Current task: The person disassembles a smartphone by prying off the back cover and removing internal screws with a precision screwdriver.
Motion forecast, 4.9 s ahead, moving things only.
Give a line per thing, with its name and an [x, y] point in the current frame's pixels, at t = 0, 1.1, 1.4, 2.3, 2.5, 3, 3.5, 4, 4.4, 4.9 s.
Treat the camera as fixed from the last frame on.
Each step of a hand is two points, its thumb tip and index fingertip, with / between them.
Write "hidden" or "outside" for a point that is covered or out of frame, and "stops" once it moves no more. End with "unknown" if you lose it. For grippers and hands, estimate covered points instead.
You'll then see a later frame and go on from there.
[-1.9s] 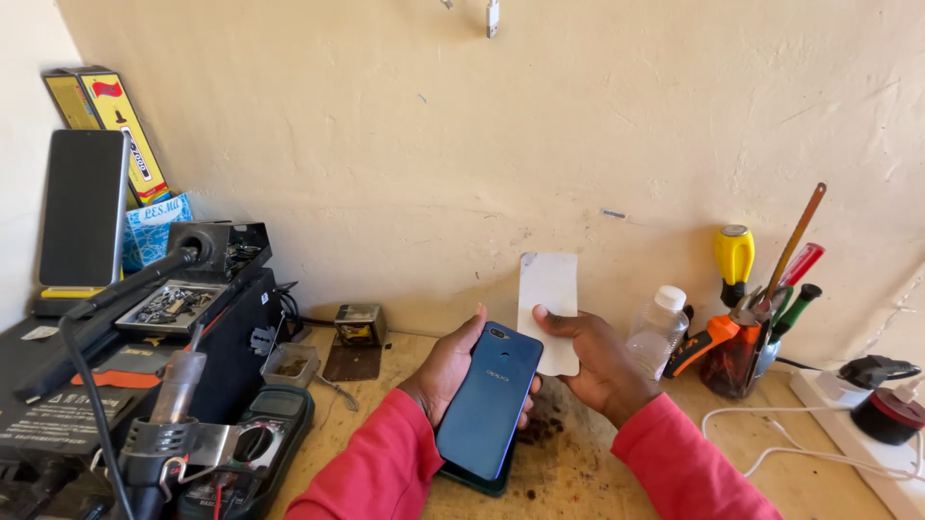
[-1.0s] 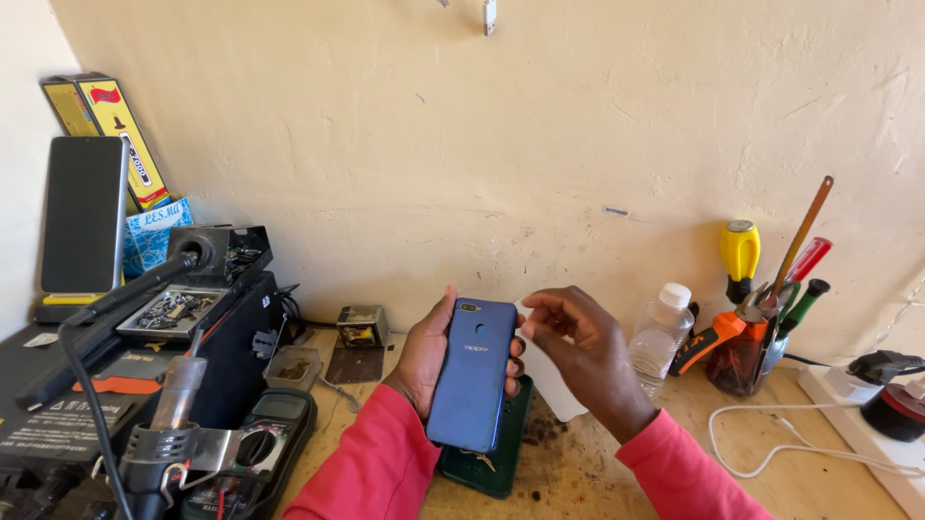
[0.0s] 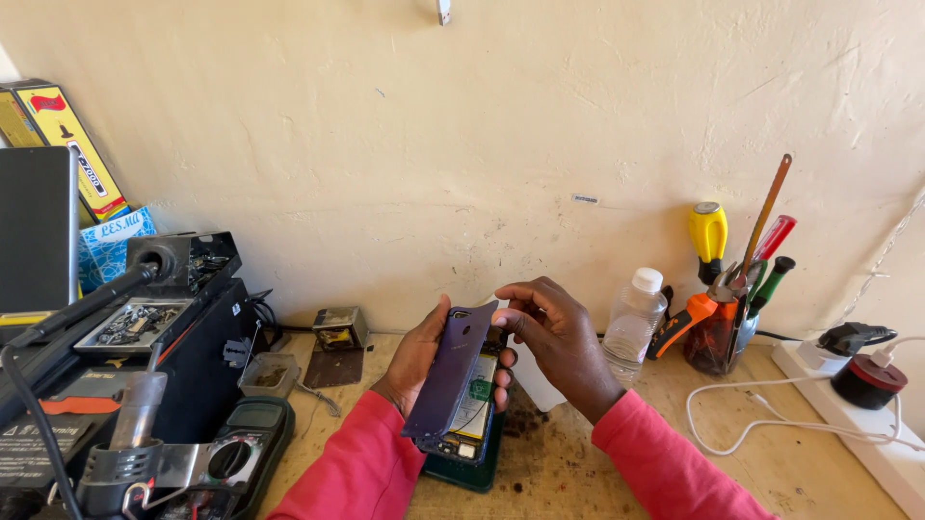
blue Oppo smartphone body: [471, 396] [481, 404] [482, 399] [483, 403] [469, 390] [384, 324] [421, 335] [460, 360] [468, 364] [470, 365]
phone back cover, blue outside and black inside: [449, 374] [479, 264] [492, 250] [511, 229] [505, 238] [479, 301] [497, 379] [514, 388] stops
small blue fingerprint sensor: hidden [497, 358] [496, 354] [499, 359] [482, 347] [370, 284] [411, 294] [456, 319] [467, 323] [471, 326]
left hand: [446, 291]/[512, 333] [465, 300]/[534, 354] [461, 295]/[538, 345] [463, 297]/[532, 360] [444, 285]/[522, 352] [308, 254]/[407, 266] [350, 258]/[448, 272] [410, 273]/[502, 296] [416, 277]/[510, 302] [418, 279]/[515, 305]
right hand: [496, 310]/[494, 299] [522, 297]/[515, 298] [527, 291]/[518, 295] [541, 283]/[529, 288] [540, 291]/[529, 285] [527, 330]/[516, 316] [523, 367]/[513, 364] [515, 315]/[503, 315] [518, 336]/[500, 333] [541, 310]/[529, 305]

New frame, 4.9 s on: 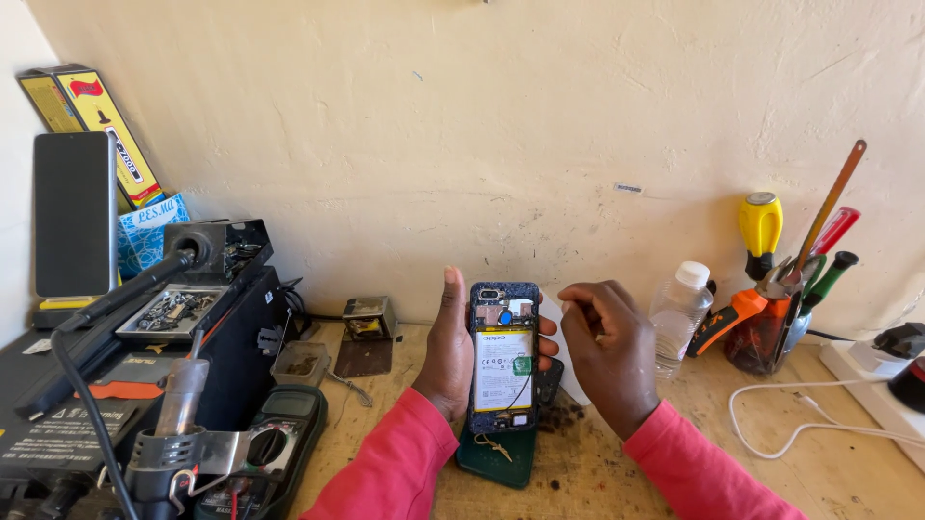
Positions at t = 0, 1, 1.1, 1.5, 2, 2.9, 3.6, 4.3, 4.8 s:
small blue fingerprint sensor: [504, 316] hidden hidden hidden [536, 317] [555, 309] [559, 301] stops
left hand: [451, 268]/[549, 296] [466, 278]/[536, 289] [467, 278]/[533, 285] [468, 277]/[535, 289] [458, 276]/[537, 303] [439, 268]/[529, 288] stops
right hand: [575, 302]/[563, 296] [522, 329]/[522, 311] [523, 331]/[521, 316] [529, 328]/[525, 328] [544, 316]/[540, 314] [557, 314]/[553, 297] [560, 316]/[553, 290] [569, 294]/[560, 296] [569, 294]/[557, 295]

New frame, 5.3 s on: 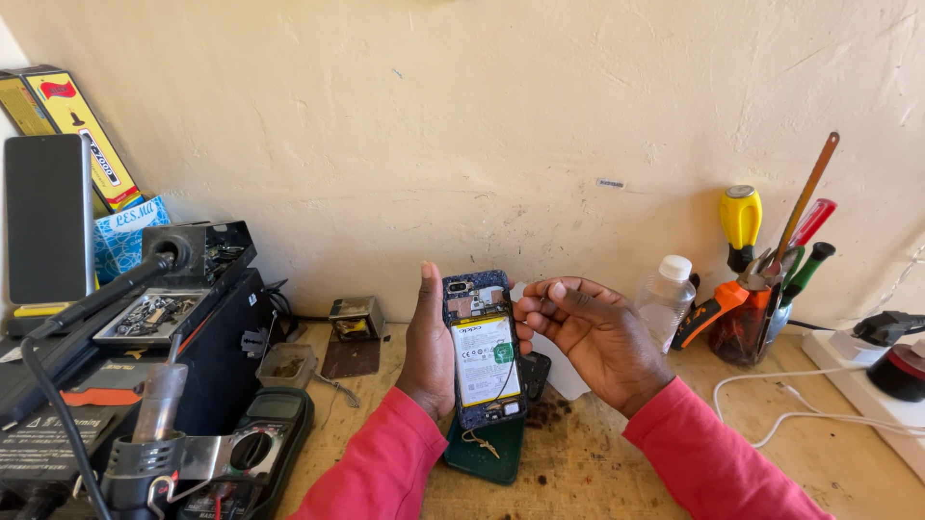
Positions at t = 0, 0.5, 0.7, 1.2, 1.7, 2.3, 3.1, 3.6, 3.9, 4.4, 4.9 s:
blue Oppo smartphone body: [484, 350] [485, 351] [486, 353] [488, 353] [489, 355] [482, 348] [464, 335] [473, 340] stops
small blue fingerprint sensor: [548, 295] [555, 291] [558, 292] [558, 295] [558, 297] [560, 298] [583, 409] stops
left hand: [422, 265]/[513, 279] [427, 264]/[521, 282] [428, 264]/[522, 283] [430, 266]/[526, 285] [433, 265]/[528, 286] [418, 260]/[518, 278] [394, 254]/[492, 263] [405, 255]/[507, 269] stops
right hand: [551, 287]/[536, 287] [563, 281]/[547, 281] [566, 283]/[550, 283] [565, 285]/[549, 283] [562, 288]/[550, 285] [565, 295]/[555, 284] [555, 379]/[547, 396] [511, 392]/[501, 393] stops

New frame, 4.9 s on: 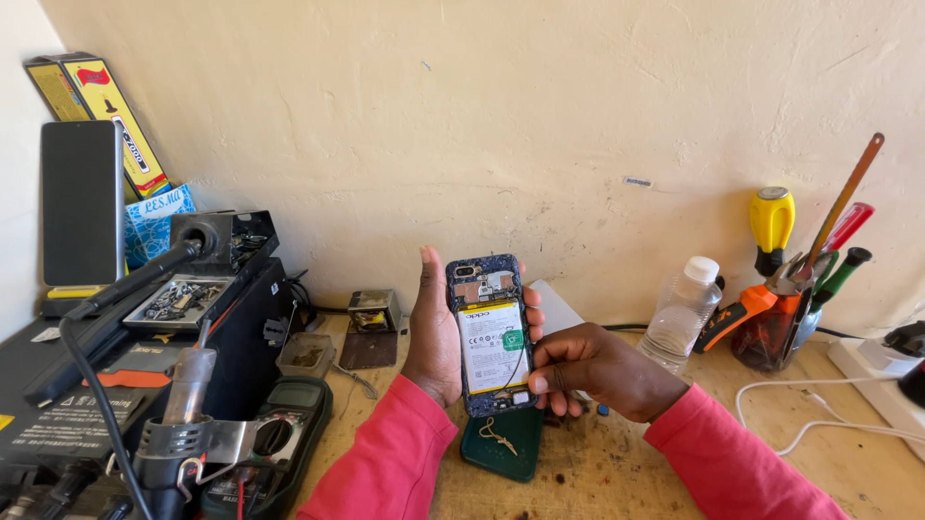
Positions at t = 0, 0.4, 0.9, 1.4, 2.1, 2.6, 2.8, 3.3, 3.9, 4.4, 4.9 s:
blue Oppo smartphone body: [491, 335] [492, 335] [491, 336] [478, 326] [468, 319] [490, 316] [502, 318] [536, 304] [536, 302] [530, 303] [472, 304]
left hand: [426, 246]/[527, 264] [424, 247]/[527, 265] [425, 248]/[525, 265] [405, 249]/[501, 261] [388, 252]/[478, 255] [422, 267]/[473, 290] [441, 275]/[500, 305] [484, 265]/[517, 274] [522, 297]/[526, 283] [482, 262]/[508, 274] [433, 255]/[456, 273]
right hand: [531, 389]/[521, 390] [530, 389]/[523, 391] [530, 391]/[519, 393] [520, 387]/[510, 384] [515, 371]/[519, 383] [529, 363]/[532, 304] [533, 328]/[526, 309] [562, 303]/[561, 288] [550, 310]/[550, 294] [557, 315]/[541, 294] [534, 329]/[521, 297]

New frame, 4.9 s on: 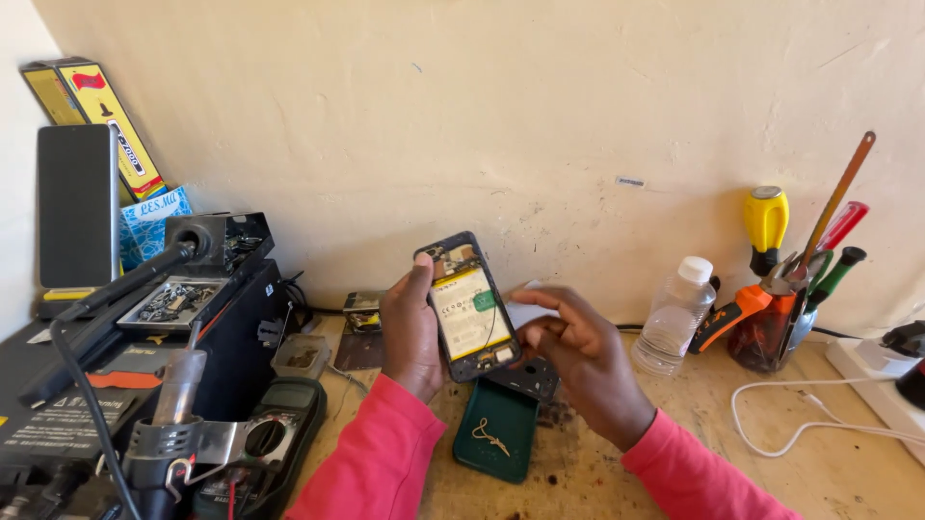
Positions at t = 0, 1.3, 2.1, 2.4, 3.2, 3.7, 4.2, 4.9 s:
blue Oppo smartphone body: [467, 306] [486, 308] [483, 307] [484, 307] [488, 308] [498, 317] [508, 324] [498, 322]
left hand: [427, 257]/[451, 275] [437, 259]/[517, 264] [434, 256]/[522, 269] [433, 258]/[524, 271] [438, 257]/[523, 266] [456, 265]/[537, 274] [481, 276]/[537, 283] [452, 260]/[527, 279]
right hand: [528, 331]/[515, 299] [501, 342]/[504, 357] [503, 346]/[510, 357] [509, 340]/[499, 353] [515, 330]/[509, 357] [533, 327]/[529, 337] [535, 327]/[543, 347] [540, 324]/[531, 332]

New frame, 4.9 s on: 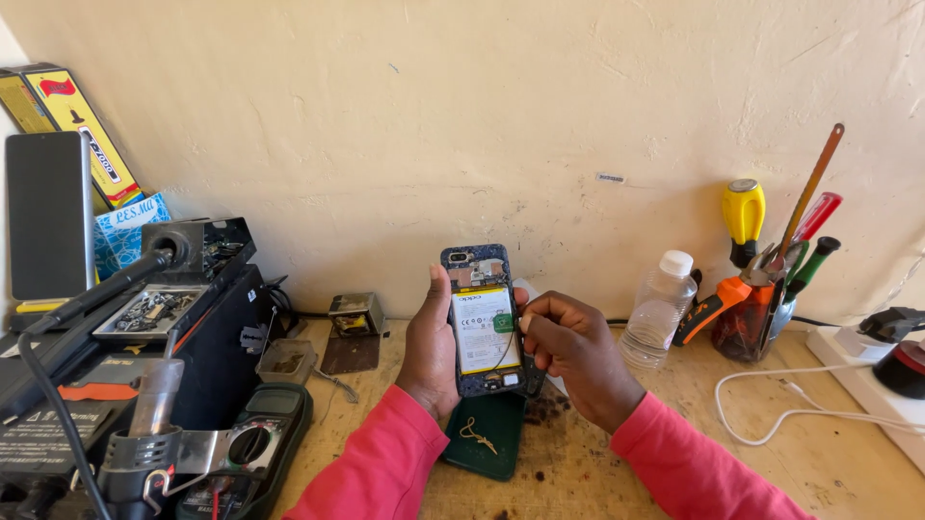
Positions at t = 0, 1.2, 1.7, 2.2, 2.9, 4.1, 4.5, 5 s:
blue Oppo smartphone body: [483, 321] [469, 313] [475, 315] [484, 321] [506, 329] [502, 330] [507, 335] [504, 338]
left hand: [435, 260]/[512, 277] [424, 258]/[491, 269] [433, 259]/[503, 272] [445, 266]/[505, 281] [503, 292]/[529, 303] [491, 285]/[516, 283] [493, 284]/[529, 295] [466, 276]/[542, 292]
right hand: [526, 322]/[518, 329] [540, 304]/[529, 305] [542, 310]/[523, 305] [528, 311]/[523, 309] [532, 325]/[529, 329] [526, 311]/[523, 320] [535, 320]/[533, 330] [587, 285]/[595, 294]

